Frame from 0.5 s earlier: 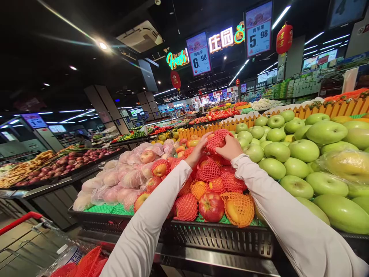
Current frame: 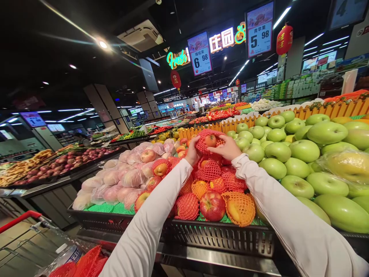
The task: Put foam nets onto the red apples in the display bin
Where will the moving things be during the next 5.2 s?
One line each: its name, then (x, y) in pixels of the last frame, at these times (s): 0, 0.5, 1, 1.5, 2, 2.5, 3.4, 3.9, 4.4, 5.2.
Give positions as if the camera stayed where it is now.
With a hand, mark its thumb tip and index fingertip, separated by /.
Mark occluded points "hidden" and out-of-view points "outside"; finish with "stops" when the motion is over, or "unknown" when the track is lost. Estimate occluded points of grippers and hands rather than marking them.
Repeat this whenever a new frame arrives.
red foam net: (209, 142) (208, 149) (207, 148) (210, 146) (217, 140) (216, 142) (213, 143) (217, 141) (210, 145) (212, 147)
red apple: (209, 142) (208, 149) (205, 148) (210, 146) (216, 141) (216, 142) (213, 143) (217, 141) (210, 145) (211, 147)
left hand: (199, 136)/(205, 135) (205, 140)/(212, 141) (201, 137)/(207, 137) (205, 143)/(207, 141) (209, 145)/(205, 143) (201, 139)/(199, 144) (206, 142)/(199, 142) (212, 155)/(207, 150) (212, 158)/(209, 136) (209, 161)/(207, 137)
right hand: (207, 149)/(210, 139) (206, 147)/(210, 141) (206, 155)/(209, 138) (210, 157)/(207, 135) (212, 147)/(223, 134) (212, 148)/(222, 134) (211, 150)/(218, 134) (212, 144)/(221, 133) (210, 147)/(211, 140) (221, 140)/(219, 137)

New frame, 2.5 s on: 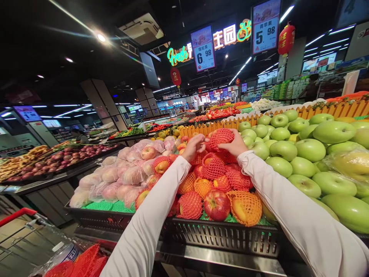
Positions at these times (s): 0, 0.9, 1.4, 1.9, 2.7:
red apple: (220, 139) (218, 141) (221, 139) (214, 143) (215, 145)
left hand: (206, 136)/(203, 141) (211, 139)/(203, 139) (217, 153)/(211, 147) (216, 156)/(214, 133) (213, 159)/(211, 134)
right hand: (216, 146)/(226, 132) (215, 148)/(223, 131) (217, 142)/(226, 131) (214, 145)/(214, 138) (226, 137)/(223, 134)

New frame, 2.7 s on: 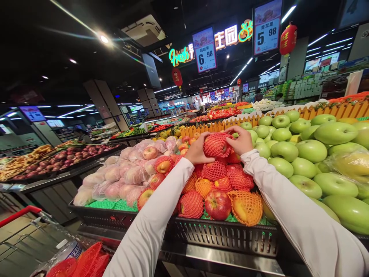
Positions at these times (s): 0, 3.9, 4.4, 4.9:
red foam net: (217, 145) (187, 146) stops
red apple: (216, 145) (187, 146) stops
orange foam net: hidden hidden (117, 167) (223, 135)
red foam net: hidden hidden (138, 178) (225, 151)
right hand: (227, 138)/(224, 135) (218, 144)/(219, 144) (218, 143)/(218, 144) (223, 137)/(224, 133)

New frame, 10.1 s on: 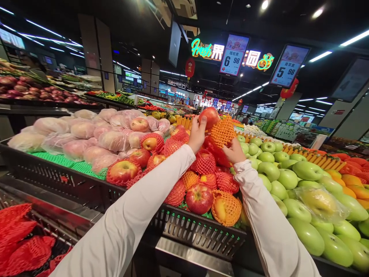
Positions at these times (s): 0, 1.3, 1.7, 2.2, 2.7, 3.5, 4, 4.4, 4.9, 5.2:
orange foam net: (223, 132) (219, 142) (225, 141) (225, 140) (233, 133) (174, 111) (166, 125) (166, 126) (166, 133) (166, 133)
red apple: (209, 119) (216, 142) (223, 143) (224, 141) (232, 134) (173, 112) (166, 125) (166, 127) (167, 133) (167, 133)
red foam net: (217, 151) (217, 151) (217, 151) (217, 151) (217, 151) (217, 151) (217, 151) (217, 151) (222, 147) (220, 143)
left hand: (205, 114)/(206, 117) (218, 133)/(217, 134) (220, 139)/(221, 135) (221, 138)/(212, 137) (221, 132)/(215, 129) (183, 115)/(165, 106) (178, 132)/(168, 125) (177, 132)/(167, 123) (194, 124)/(187, 114) (220, 138)/(217, 134)
right hand: (219, 143)/(220, 135) (217, 150)/(218, 140) (219, 146)/(228, 139) (219, 146)/(227, 139) (224, 142)/(235, 133) (221, 138)/(223, 134) (209, 153)/(213, 138) (222, 139)/(224, 142) (223, 145)/(228, 134) (218, 142)/(223, 134)

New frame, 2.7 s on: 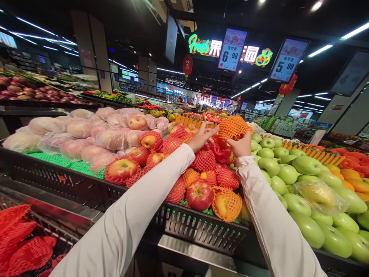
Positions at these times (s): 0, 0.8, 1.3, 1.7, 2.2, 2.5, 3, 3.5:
orange foam net: (233, 129) (172, 108) (165, 123) (164, 123) (165, 130) stops
red apple: (231, 129) (171, 109) (164, 123) (164, 124) (166, 130) stops
red foam net: (220, 149) (220, 149) (220, 149) (220, 149) (222, 143) (220, 140) (221, 143) (220, 137)
left hand: (220, 128)/(214, 125) (181, 112)/(163, 103) (177, 130)/(166, 123) (176, 130)/(165, 121) (193, 121)/(186, 111) (220, 135)/(216, 131) (217, 133)/(213, 135) (212, 135)/(212, 134)
right hand: (224, 138)/(234, 129) (220, 134)/(223, 130) (209, 150)/(213, 134) (221, 136)/(224, 138) (222, 142)/(228, 130) (218, 139)/(223, 130) (219, 134)/(228, 132) (220, 136)/(229, 139)

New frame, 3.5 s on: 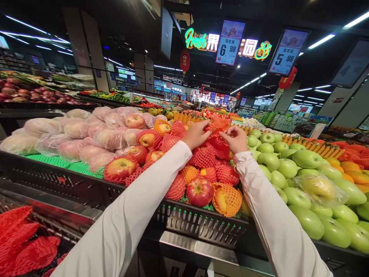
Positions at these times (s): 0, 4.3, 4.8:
red foam net: (218, 132) (237, 143) (246, 135)
red-yellow apple: hidden (213, 125) (218, 133)
left hand: (211, 131)/(211, 130) (217, 120)/(212, 124) (220, 143)/(216, 127)
right hand: (218, 132)/(228, 134) (211, 143)/(210, 143) (221, 129)/(218, 131)

